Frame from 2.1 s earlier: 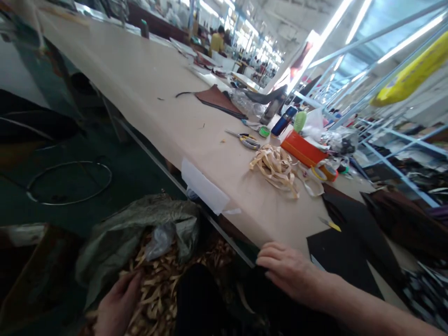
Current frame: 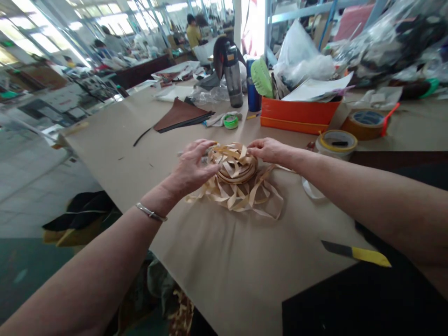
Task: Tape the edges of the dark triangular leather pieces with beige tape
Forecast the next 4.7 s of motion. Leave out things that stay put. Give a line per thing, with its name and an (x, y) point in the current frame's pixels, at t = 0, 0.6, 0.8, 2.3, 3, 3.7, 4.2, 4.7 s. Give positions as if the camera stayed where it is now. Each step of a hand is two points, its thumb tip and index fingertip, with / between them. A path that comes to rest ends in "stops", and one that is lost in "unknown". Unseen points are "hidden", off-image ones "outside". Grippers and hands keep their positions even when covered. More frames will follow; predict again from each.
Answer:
full beige tape roll: (237, 175) (242, 167) (237, 155) (218, 146) (207, 156) (193, 165) (201, 163) (202, 163)
beige tape roll with tangled loose strips: (231, 159) (234, 158) (229, 152) (210, 146) (200, 156) (187, 166) (194, 161) (193, 162)
left hand: (222, 170)/(219, 148) (243, 179)/(240, 155) (237, 168)/(229, 150) (214, 152)/(214, 148) (202, 144)/(199, 139) (182, 162)/(178, 156) (202, 164)/(186, 149) (197, 167)/(184, 150)
right hand: (247, 155)/(248, 154) (251, 147)/(248, 155) (244, 148)/(241, 154) (214, 154)/(215, 139) (203, 155)/(214, 137) (193, 166)/(191, 146) (199, 165)/(205, 145) (202, 163)/(209, 146)

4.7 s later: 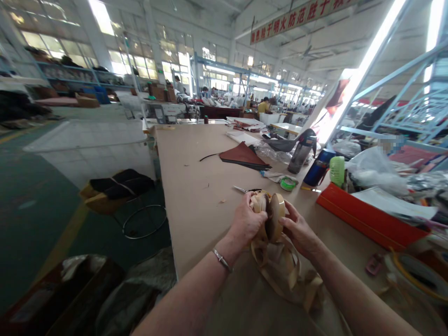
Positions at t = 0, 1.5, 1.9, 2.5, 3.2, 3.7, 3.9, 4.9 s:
full beige tape roll: (277, 217) hidden (411, 280) hidden hidden hidden hidden hidden
beige tape roll with tangled loose strips: (260, 207) (294, 220) stops
left hand: (266, 216)/(259, 194) (286, 203)/(286, 206) (293, 198)/(288, 197) unknown

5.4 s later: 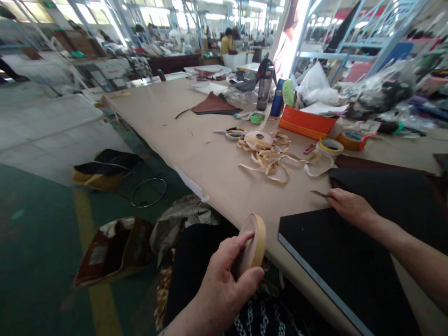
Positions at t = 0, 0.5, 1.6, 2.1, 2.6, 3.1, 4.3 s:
full beige tape roll: (252, 245) (248, 250) (246, 250) (236, 240) (238, 243) (239, 249) (244, 252)
yellow-handled knife: (326, 196) (265, 243) (265, 247) (312, 206) (312, 196) stops
left hand: (257, 268)/(254, 233) (254, 271)/(248, 241) (249, 271)/(246, 246) (236, 257)/(232, 235) (242, 263)/(237, 239) (252, 279)/(243, 249) (251, 279)/(245, 249)
right hand: (326, 199)/(325, 201) (279, 254)/(267, 241) (280, 259)/(266, 248) (312, 212)/(305, 203) (281, 212)/(272, 209) (258, 242)/(253, 246) (267, 219)/(265, 225)

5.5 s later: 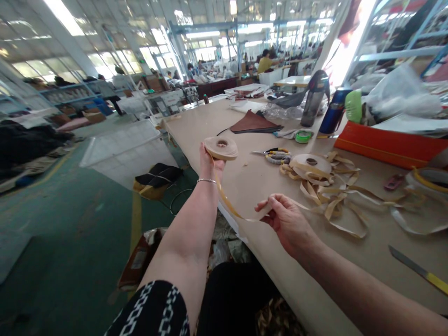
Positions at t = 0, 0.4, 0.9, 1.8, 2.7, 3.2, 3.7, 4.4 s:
full beige tape roll: (221, 147) (230, 150) (233, 154) stops
left hand: (203, 143)/(215, 138) (216, 145)/(224, 142) (221, 143)/(220, 145) (199, 199)/(192, 209) unknown
right hand: (270, 197)/(270, 205) (250, 196)/(251, 201) (251, 196)/(251, 201) (258, 197)/(260, 203) unknown

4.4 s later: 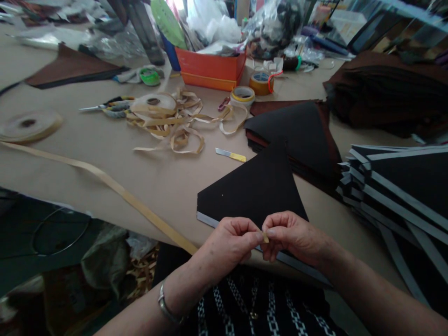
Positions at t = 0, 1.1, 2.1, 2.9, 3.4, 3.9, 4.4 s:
dark triangular leather piece: (255, 194) (255, 194) (255, 194) (255, 194) (255, 194) (255, 194) (270, 216)
left hand: (266, 236)/(261, 247) (250, 234)/(254, 238) (239, 215)/(240, 225) (274, 221)/(266, 210) (266, 235)/(283, 232) (249, 240)/(243, 253) (217, 203)/(214, 213)
right hand: (265, 237)/(265, 241) (259, 228)/(262, 237) (271, 242)/(272, 246) (295, 230)/(293, 235) (279, 237)/(275, 246) (278, 218)/(275, 227) (288, 202)/(284, 191)

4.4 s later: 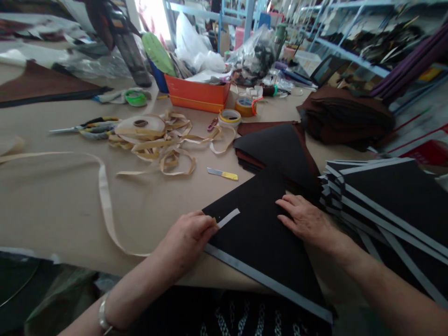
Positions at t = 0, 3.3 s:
dark triangular leather piece: (266, 233) (264, 260)

